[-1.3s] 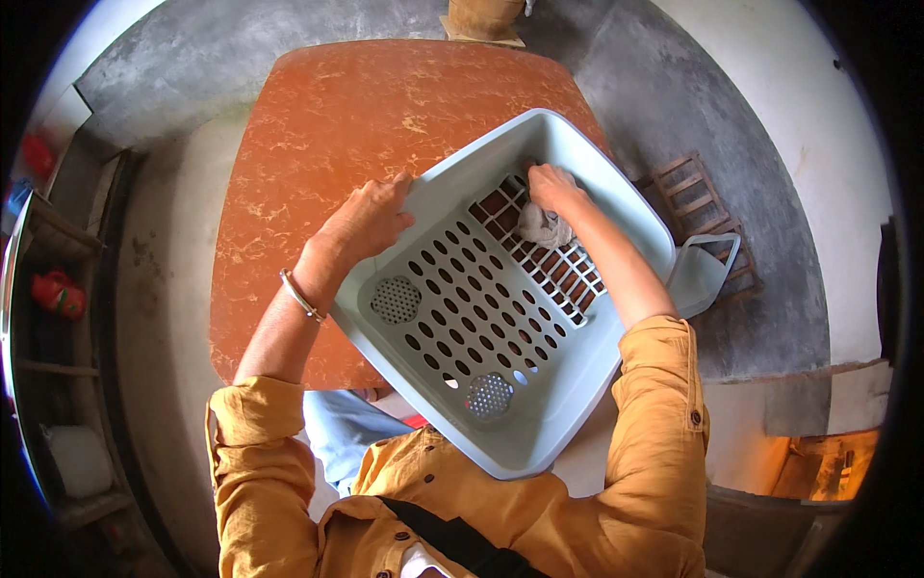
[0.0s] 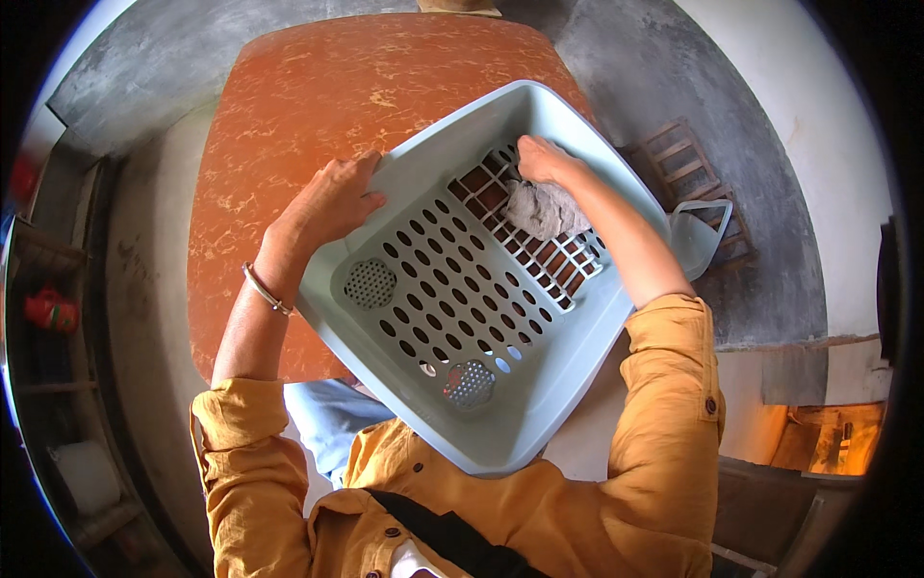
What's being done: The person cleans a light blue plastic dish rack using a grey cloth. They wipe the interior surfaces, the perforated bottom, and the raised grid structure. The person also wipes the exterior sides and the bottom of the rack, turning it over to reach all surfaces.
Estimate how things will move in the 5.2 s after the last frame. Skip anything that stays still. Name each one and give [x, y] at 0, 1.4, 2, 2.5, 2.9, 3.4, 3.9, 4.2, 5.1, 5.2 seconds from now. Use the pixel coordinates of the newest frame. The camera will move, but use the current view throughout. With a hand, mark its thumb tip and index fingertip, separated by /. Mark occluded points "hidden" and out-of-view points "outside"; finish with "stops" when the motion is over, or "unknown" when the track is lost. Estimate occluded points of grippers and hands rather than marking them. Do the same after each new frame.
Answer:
light blue plastic dish rack: [484, 272] [481, 272] [484, 269] [473, 278] [458, 273] [471, 273] [469, 276] [467, 273] [457, 278] [458, 277]
grey cloth: [544, 208] [559, 230] [580, 203] [556, 236] [579, 175] [498, 200] [472, 212] [471, 205] [442, 239] [442, 239]
left hand: [381, 201]/[378, 167] [380, 199]/[379, 169] [382, 198]/[383, 163] [380, 195]/[379, 162] [378, 177]/[371, 126] [323, 196]/[309, 157] [315, 200]/[323, 166] [310, 202]/[317, 172] [298, 203]/[306, 178] [297, 204]/[305, 179]
right hand: [531, 162]/[528, 160] [588, 228]/[589, 231] [626, 189]/[621, 155] [572, 228]/[561, 220] [653, 148]/[616, 135] [427, 219]/[438, 211] [384, 246]/[382, 236] [395, 239]/[409, 217] [419, 330]/[414, 334] [425, 333]/[425, 331]

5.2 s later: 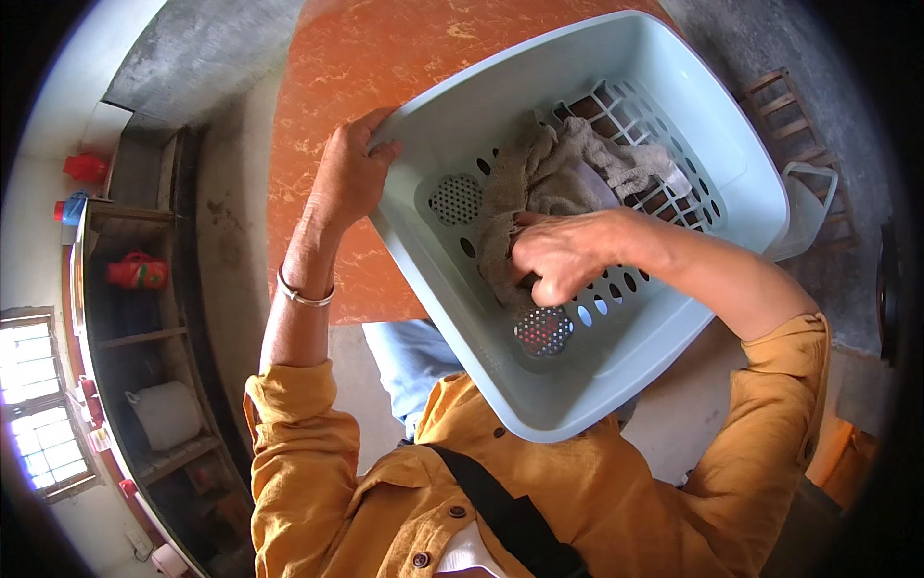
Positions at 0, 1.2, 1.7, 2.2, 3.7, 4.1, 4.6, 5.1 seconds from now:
light blue plastic dish rack: [577, 221] [567, 232] [561, 240] [559, 246] [565, 258] [563, 255] [568, 260] [545, 227]
grey cloth: [560, 178] [568, 173] [555, 167] [554, 169] [541, 181] [540, 186] [547, 197] [530, 172]
left hand: [396, 143]/[402, 117] [393, 145]/[395, 120] [389, 147]/[394, 120] [385, 151]/[390, 124] [378, 158]/[382, 132] [374, 162]/[378, 137] [380, 152]/[384, 125] [381, 169]/[358, 136]
right hand: [540, 281]/[541, 278] [467, 169]/[487, 159] [460, 219]/[436, 214] [461, 219]/[435, 217] [453, 249]/[420, 245] [449, 265]/[407, 240] [491, 309]/[455, 307] [425, 186]/[416, 160]

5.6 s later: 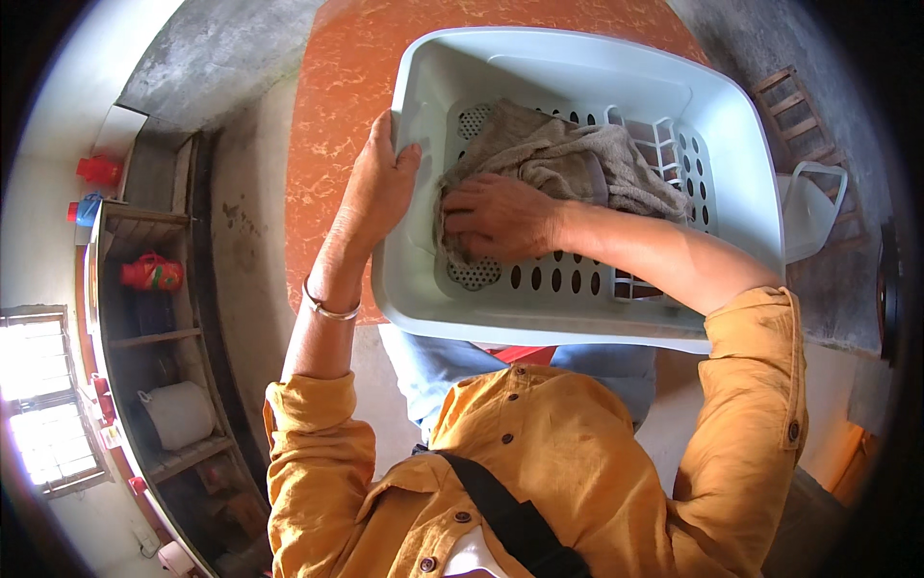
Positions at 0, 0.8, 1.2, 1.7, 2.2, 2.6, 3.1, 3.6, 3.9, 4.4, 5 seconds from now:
grey cloth: [556, 163] [552, 161] [563, 128] [552, 158] [563, 157] [547, 180] [545, 185] [548, 190] [543, 192] [550, 197] [579, 221]
left hand: [415, 144]/[396, 115] [413, 145]/[396, 115] [412, 141]/[398, 111] [410, 140]/[392, 109] [412, 140]/[396, 110] [412, 139]/[394, 108] [414, 138]/[398, 106] [416, 133]/[398, 102] [415, 135]/[398, 104] [420, 144]/[405, 113] [425, 142]/[414, 109]
right hand: [467, 239]/[452, 227] [467, 249]/[455, 234] [465, 150]/[458, 130] [457, 265]/[453, 245] [455, 203]/[455, 181] [469, 283]/[451, 279] [470, 296]/[450, 297] [471, 301]/[452, 299] [470, 295]/[445, 293] [548, 316]/[535, 314] [570, 315]/[550, 325]

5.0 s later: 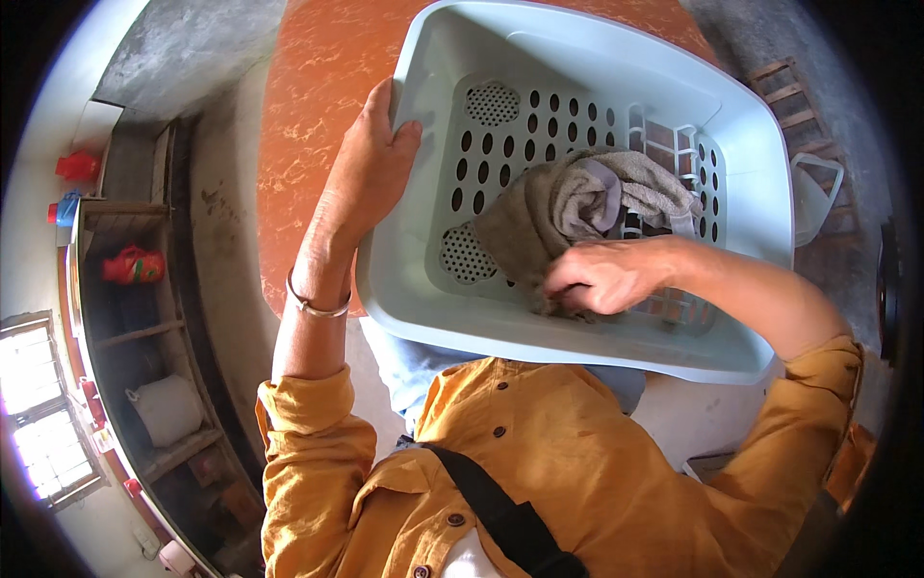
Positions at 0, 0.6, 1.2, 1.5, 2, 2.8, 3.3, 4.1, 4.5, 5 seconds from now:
light blue plastic dish rack: [577, 192] [580, 192] [577, 171] [585, 169] [558, 192] stops
grey cloth: [577, 207] [580, 202] [574, 153] [559, 145] [544, 143] [543, 162] [545, 151] [546, 153] [542, 148] [563, 152]
left hand: [415, 122]/[403, 86] [417, 119]/[402, 84] [385, 44]/[331, 7] [397, 163]/[317, 104] [367, 82]/[330, 34] [369, 82]/[348, 27] [367, 82]/[345, 25] [360, 80]/[336, 23] [364, 78]/[340, 20] [368, 81]/[346, 22]
right hand: [567, 304]/[546, 313] [505, 296]/[475, 294] [477, 207]/[457, 192] [427, 180]/[408, 172] [440, 176]/[427, 162] [449, 161]/[452, 154] [479, 224]/[485, 218] [473, 215]/[473, 211] [474, 216]/[474, 215] [503, 211]/[506, 207]

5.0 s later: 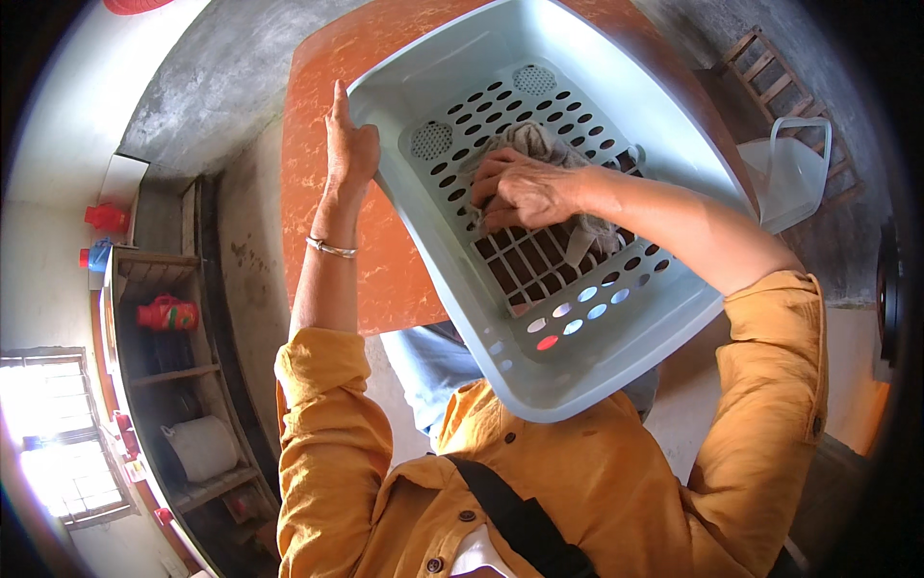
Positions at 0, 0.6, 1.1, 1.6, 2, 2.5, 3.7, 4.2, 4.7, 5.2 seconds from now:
light blue plastic dish rack: [546, 205] [546, 192] [545, 193] [546, 184] [540, 183] [541, 185] [554, 188] stops
grey cloth: [537, 166] [587, 124] [520, 156] [481, 109] [450, 145] [467, 48] [429, 84] [492, 89] [517, 168] [550, 143]
left hand: [364, 132]/[339, 84] [373, 131]/[342, 86] [373, 133]/[345, 86] [373, 147]/[344, 98] [372, 147]/[341, 100] [375, 157]/[349, 100] [378, 149]/[356, 92] [380, 148]/[354, 97] [375, 149]/[346, 100] [361, 100]/[320, 85]
right hand: [491, 228]/[497, 225] [537, 158]/[546, 169] [519, 194]/[504, 180] [497, 111]/[479, 108] [476, 125]/[470, 125] [459, 64]/[463, 44] [449, 99]/[420, 90] [483, 104]/[468, 87] [514, 211]/[497, 202] [556, 161]/[552, 150]

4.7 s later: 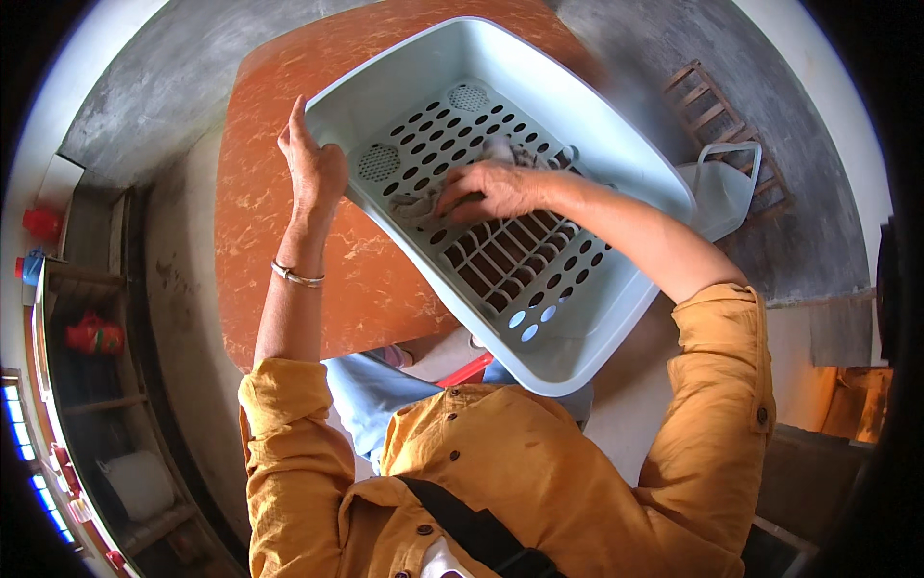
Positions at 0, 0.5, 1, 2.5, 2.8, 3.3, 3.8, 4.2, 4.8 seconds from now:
light blue plastic dish rack: [498, 202] [496, 202] [494, 197] [457, 180] [455, 179] [453, 179] [452, 182] stops
grey cloth: [462, 181] [493, 160] [410, 124] [437, 208] [479, 203] [475, 208] [474, 213] [473, 212] [470, 227]
left hand: [322, 153]/[301, 100] [316, 102]/[277, 83] [364, 222]/[372, 183] [345, 190]/[350, 160] stops
right hand: [458, 223]/[440, 214] [498, 177]/[494, 167] [417, 129]/[419, 127] [390, 147]/[399, 150] [381, 215]/[382, 200] [390, 213]/[389, 207] [394, 224]/[378, 229] [390, 213]/[390, 211] [405, 228]/[390, 233]

